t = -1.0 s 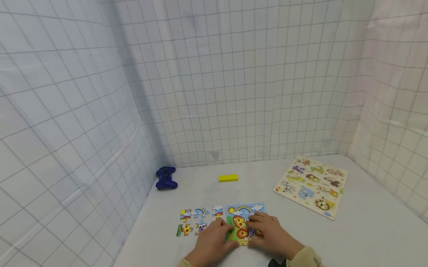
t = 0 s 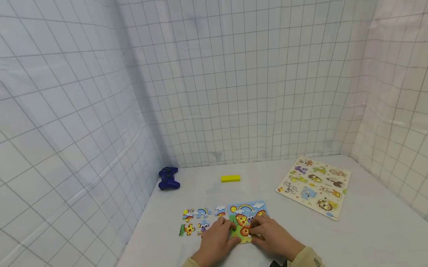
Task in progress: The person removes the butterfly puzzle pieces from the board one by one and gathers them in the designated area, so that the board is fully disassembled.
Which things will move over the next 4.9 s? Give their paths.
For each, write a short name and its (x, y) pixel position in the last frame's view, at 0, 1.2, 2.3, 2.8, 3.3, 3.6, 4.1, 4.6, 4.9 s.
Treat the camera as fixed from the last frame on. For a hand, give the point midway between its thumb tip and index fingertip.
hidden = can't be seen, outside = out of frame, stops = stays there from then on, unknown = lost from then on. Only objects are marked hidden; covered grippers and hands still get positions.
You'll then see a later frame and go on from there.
green corner jigsaw piece: (237, 235) (237, 235) (226, 229) (186, 244) stops
left hand: (232, 234) (232, 233) (214, 225) (177, 238) (175, 242) (176, 242) (204, 220) (241, 230) (239, 231)

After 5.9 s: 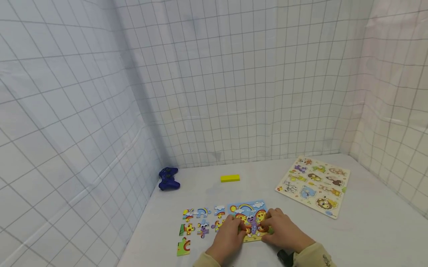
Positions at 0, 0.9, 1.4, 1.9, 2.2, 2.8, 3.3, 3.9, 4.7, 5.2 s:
purple butterfly body jigsaw piece: (252, 233) (252, 233) (252, 232) (227, 234) (206, 242) (205, 244) stops
left hand: (238, 232) (239, 229) (240, 228) (215, 228) (195, 239) (195, 241) (195, 243) (195, 243) (219, 229) (252, 229)

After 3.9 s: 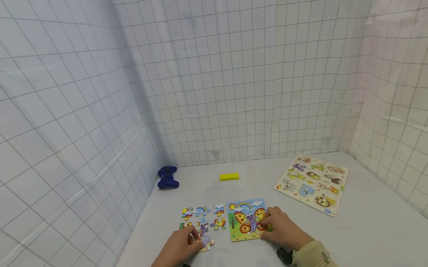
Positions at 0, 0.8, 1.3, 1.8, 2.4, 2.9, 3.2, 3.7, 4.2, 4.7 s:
left hand: (194, 242) (219, 228) (251, 228) (251, 226) (253, 225) (253, 226) (253, 225) (253, 225) (254, 222) (253, 220)
right hand: (251, 231) (251, 232) (254, 235) (252, 230) (256, 221) stops

